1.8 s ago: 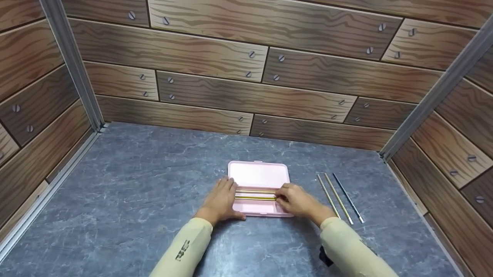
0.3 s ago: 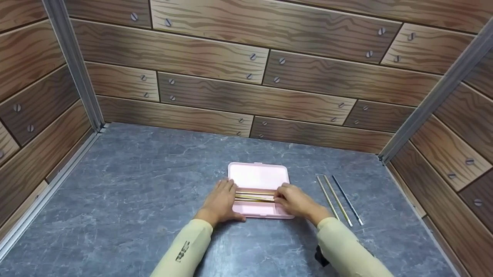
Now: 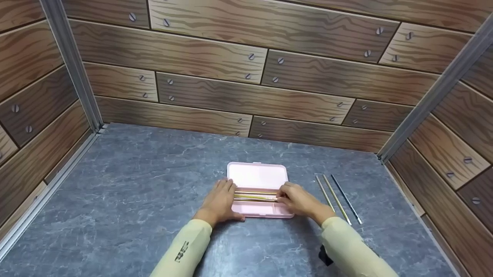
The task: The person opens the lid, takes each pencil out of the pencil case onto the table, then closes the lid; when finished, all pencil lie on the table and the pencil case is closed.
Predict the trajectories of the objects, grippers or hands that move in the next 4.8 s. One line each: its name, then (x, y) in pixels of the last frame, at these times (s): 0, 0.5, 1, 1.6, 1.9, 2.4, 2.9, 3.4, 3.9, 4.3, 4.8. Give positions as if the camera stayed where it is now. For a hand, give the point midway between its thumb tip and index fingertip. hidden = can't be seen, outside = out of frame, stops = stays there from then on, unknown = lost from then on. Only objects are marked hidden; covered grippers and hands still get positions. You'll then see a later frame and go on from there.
yellow pencil: (260, 196) (275, 194) (301, 188) (332, 186) (351, 186) (357, 190) (357, 194) (356, 195) stops
right hand: (285, 201) (300, 200) (323, 197) (352, 198) (367, 201) (372, 205) (370, 209) (369, 211) (369, 212) (368, 212) (366, 206)

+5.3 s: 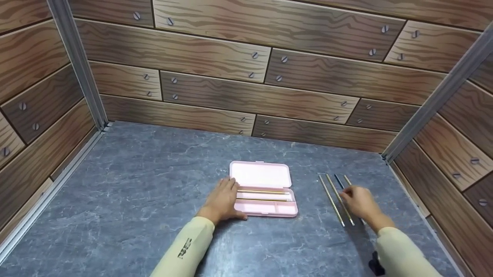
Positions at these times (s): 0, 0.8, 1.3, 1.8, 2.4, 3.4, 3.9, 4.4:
yellow pencil: (261, 199) (261, 199) (261, 199) (261, 199) (260, 200) (261, 198) (283, 189) (326, 183)
right hand: (345, 196) (293, 195) (286, 198) (283, 202) (284, 202) (286, 202) (307, 198) (345, 198)

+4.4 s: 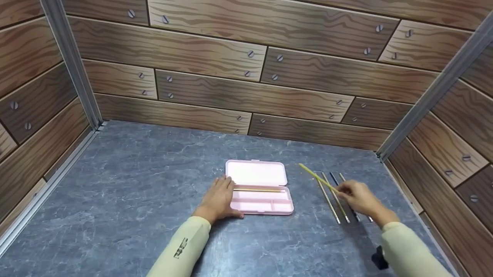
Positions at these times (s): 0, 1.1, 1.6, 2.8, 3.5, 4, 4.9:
yellow pencil: (322, 181) (369, 190) (369, 195) stops
right hand: (341, 195) (385, 205) (382, 209) (374, 200) (296, 188) (276, 199) (280, 201)

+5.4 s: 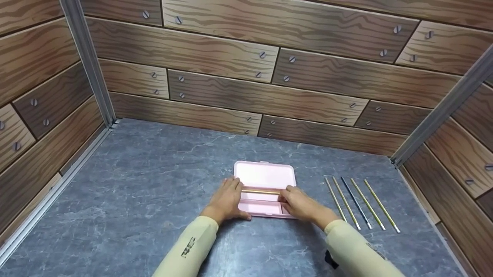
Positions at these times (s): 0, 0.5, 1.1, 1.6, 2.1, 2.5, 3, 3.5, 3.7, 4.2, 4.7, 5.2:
red pencil: hidden hidden (262, 194) (261, 193) (270, 193) (288, 186) (312, 181) (318, 188) (318, 193) (320, 205) stops
right hand: (287, 204) (288, 204) (288, 204) (291, 204) (300, 201) (313, 197) (330, 199) (333, 206) (333, 211) (335, 218) stops

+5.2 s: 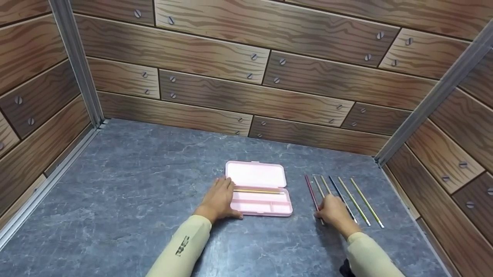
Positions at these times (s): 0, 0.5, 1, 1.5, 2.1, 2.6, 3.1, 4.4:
red pencil: (314, 199) (316, 200) (314, 200) (308, 190) stops
right hand: (323, 217) (325, 217) (323, 216) (324, 213) (292, 195) (281, 196) stops

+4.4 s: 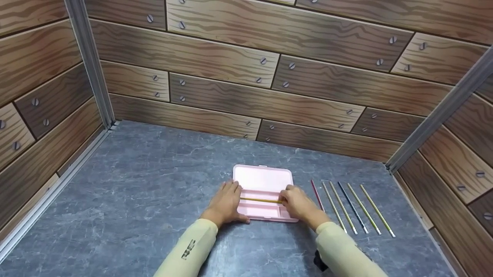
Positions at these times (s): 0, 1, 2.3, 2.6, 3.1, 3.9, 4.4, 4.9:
orange-yellow pencil: (263, 200) (286, 183) (313, 186) (309, 196) (309, 202) (310, 203) (315, 212) (315, 212)
right hand: (287, 204) (311, 199) (326, 210) (324, 216) (324, 218) (322, 219) (305, 195) (301, 174)

